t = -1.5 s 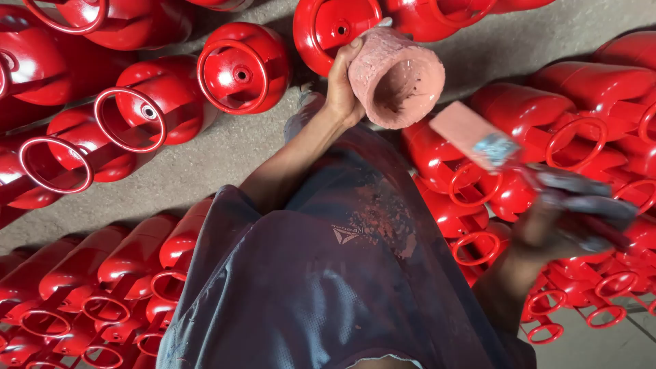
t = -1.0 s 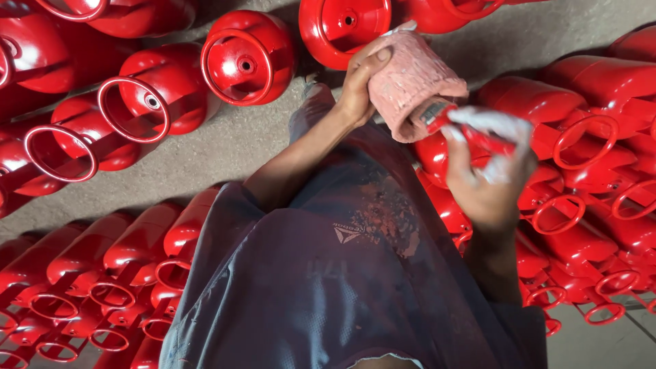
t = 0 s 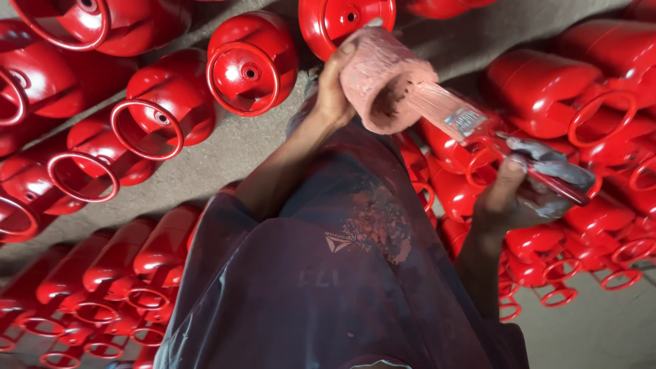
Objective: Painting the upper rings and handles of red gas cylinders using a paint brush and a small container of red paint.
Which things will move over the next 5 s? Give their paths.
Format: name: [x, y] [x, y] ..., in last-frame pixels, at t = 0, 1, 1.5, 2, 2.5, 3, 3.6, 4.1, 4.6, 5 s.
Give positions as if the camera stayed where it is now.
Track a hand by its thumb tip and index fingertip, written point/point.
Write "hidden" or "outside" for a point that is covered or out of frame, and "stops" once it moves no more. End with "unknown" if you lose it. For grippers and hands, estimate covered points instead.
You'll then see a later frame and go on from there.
small paint-crusted container: [385, 80] [372, 96] [394, 66] [428, 25] [436, 16] [436, 8] [433, 13] [427, 21] [399, 45] [380, 82]
red-handled paint brush: [492, 138] [454, 41] [472, 28] [495, 69] [484, 2] [481, 1] outside outside [499, 101] [456, 32]
left hand: [344, 46]/[378, 24] [357, 56]/[366, 68] [383, 31]/[393, 48] outside/[430, 20] outside/[435, 7] outside/[439, 6] outside [411, 2]/[432, 15] [386, 14]/[394, 22] [362, 46]/[372, 52]
right hand: [516, 155]/[544, 159] [475, 43]/[477, 42] [489, 20]/[489, 21] [512, 64]/[518, 67] [477, 8]/[486, 2] [481, 6]/outside outside [501, 0]/outside [516, 105]/[521, 104] [483, 38]/[473, 33]

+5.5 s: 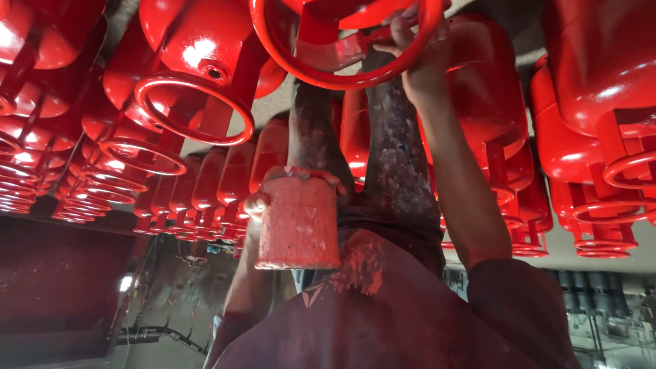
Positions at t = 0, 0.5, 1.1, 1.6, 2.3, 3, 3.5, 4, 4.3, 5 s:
small paint-crusted container: [298, 221] [291, 229] [260, 243] [239, 234] [245, 232] [253, 237] [252, 240] [242, 256] [182, 275] [133, 263]
red-handled paint brush: [373, 39] [458, 81] [380, 82] [417, 104] [407, 97] [375, 84] [361, 108] [396, 167] [209, 204] [109, 151]
left hand: [248, 210]/[276, 183] [258, 202]/[295, 175] [223, 224]/[279, 194] [207, 211]/[258, 184] [213, 206]/[255, 172] [220, 211]/[250, 174] [216, 219]/[247, 185] [212, 233]/[260, 211] [155, 257]/[188, 232] [113, 249]/[148, 227]
right hand: [405, 26]/[419, 10] [477, 74]/[487, 68] [384, 91]/[395, 82] [419, 109]/[443, 99] [399, 99]/[403, 91] [378, 71]/[378, 66] [359, 106]/[360, 106] [416, 175]/[429, 165] [224, 213]/[222, 211] [117, 157]/[109, 161]

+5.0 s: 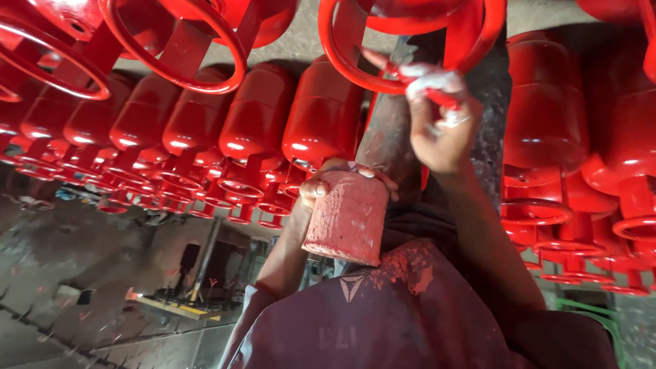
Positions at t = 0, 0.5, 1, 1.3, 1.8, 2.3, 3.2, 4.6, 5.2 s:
small paint-crusted container: [346, 216] [349, 208] [351, 207] [350, 208] [349, 214] [370, 199] [381, 283] [387, 271] [329, 318]
red-handled paint brush: [410, 79] [408, 61] [398, 59] [426, 84] [399, 81] [507, 328] outside outside outside
left hand: [319, 191]/[375, 179] [321, 182]/[375, 168] [323, 181]/[377, 167] [325, 180]/[377, 166] [323, 187]/[373, 172] [342, 176]/[383, 148] [346, 281]/[378, 237] [351, 270]/[372, 249] [292, 319]/[345, 295]
right hand: [407, 90]/[409, 91] [415, 75]/[421, 68] [404, 64]/[406, 65] [428, 95]/[437, 92] [403, 92]/[410, 86] outside/[551, 361] outside outside outside

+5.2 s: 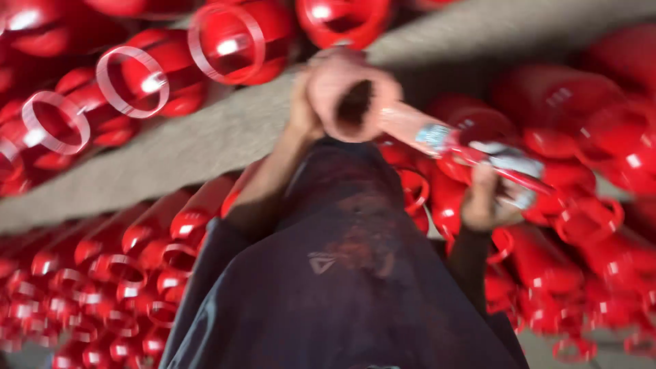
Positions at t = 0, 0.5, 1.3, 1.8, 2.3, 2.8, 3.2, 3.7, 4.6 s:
small paint-crusted container: [351, 96] [460, 95] [419, 122] [415, 111] [412, 108] [448, 86] [470, 55] [470, 52] [464, 57]
red-handled paint brush: [461, 153] [588, 150] [500, 119] [506, 64] [535, 62] [558, 45] [540, 47] [516, 50] [505, 54]
left hand: [331, 74]/[365, 63] [434, 60]/[463, 44] [419, 82]/[425, 92] [410, 76]/[418, 93] [405, 75]/[414, 85] [446, 53]/[451, 76] [464, 27]/[475, 53] [462, 25]/[472, 44] [454, 32]/[471, 52]
right hand: [482, 162]/[493, 163] [623, 160]/[632, 161] [515, 126]/[519, 124] [526, 60]/[528, 62] [556, 57]/[556, 54] [561, 55]/[577, 47] [541, 52]/[556, 43] [517, 56]/[528, 49] [507, 57]/[510, 46]

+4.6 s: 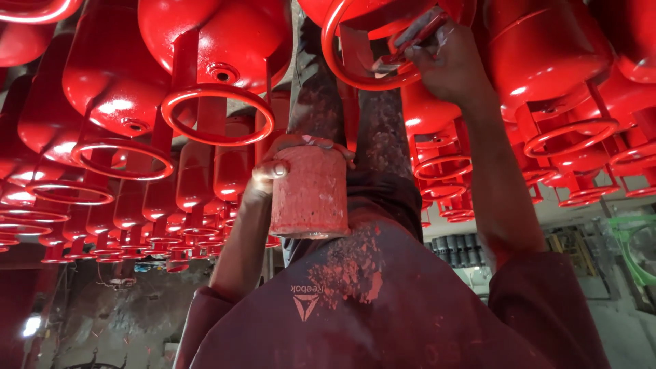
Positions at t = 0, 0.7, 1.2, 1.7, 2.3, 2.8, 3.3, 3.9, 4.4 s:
small paint-crusted container: [310, 191] [316, 196] [326, 187] [324, 187] [332, 178] [320, 181] [310, 184] stops
red-handled paint brush: [404, 50] [498, 18] outside outside [462, 21] [414, 7] [411, 16] [426, 4] [421, 24]
left hand: [279, 174]/[327, 148] [290, 183]/[324, 153] [295, 172]/[328, 143] [272, 189]/[305, 163] [301, 165]/[344, 142] [289, 163]/[338, 138] [277, 163]/[326, 138] [279, 162]/[324, 133] [275, 165]/[317, 134]
right hand: [409, 51]/[406, 37] [522, 26]/[526, 21] outside outside [482, 9]/outside [419, 17]/[425, 14] [416, 20]/[424, 7] [426, 10]/[431, 3] [424, 21]/[424, 15]

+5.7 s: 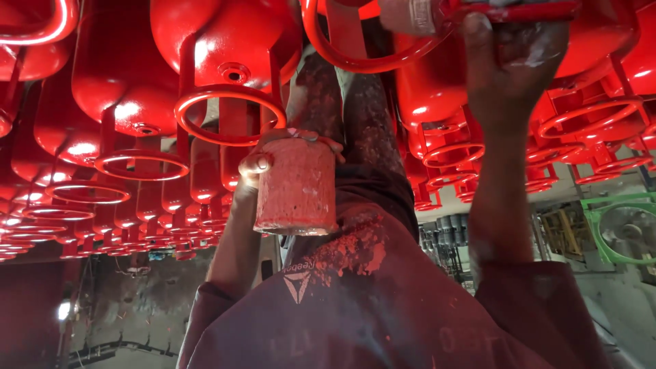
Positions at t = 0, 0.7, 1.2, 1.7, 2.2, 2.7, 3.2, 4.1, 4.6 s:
small paint-crusted container: [296, 186] [306, 189] [312, 190] [302, 200] [301, 205] [302, 196] [306, 188] [300, 165] [290, 157]
red-handled paint brush: [463, 12] [438, 40] [426, 38] [475, 16] outside outside [429, 12] outside [371, 20]
left hand: [262, 168]/[294, 132] [271, 170]/[320, 141] [275, 176]/[322, 143] [256, 178]/[298, 141] [223, 202]/[260, 169] [232, 197]/[271, 166] [270, 152]/[314, 126] [266, 144]/[313, 114] [255, 132]/[289, 102]
right hand: [466, 19]/[488, 9] [445, 20]/[463, 24] [444, 24]/[455, 27] [496, 24]/[494, 25] outside outside [463, 12]/[459, 5] outside [376, 8]/[379, 13]

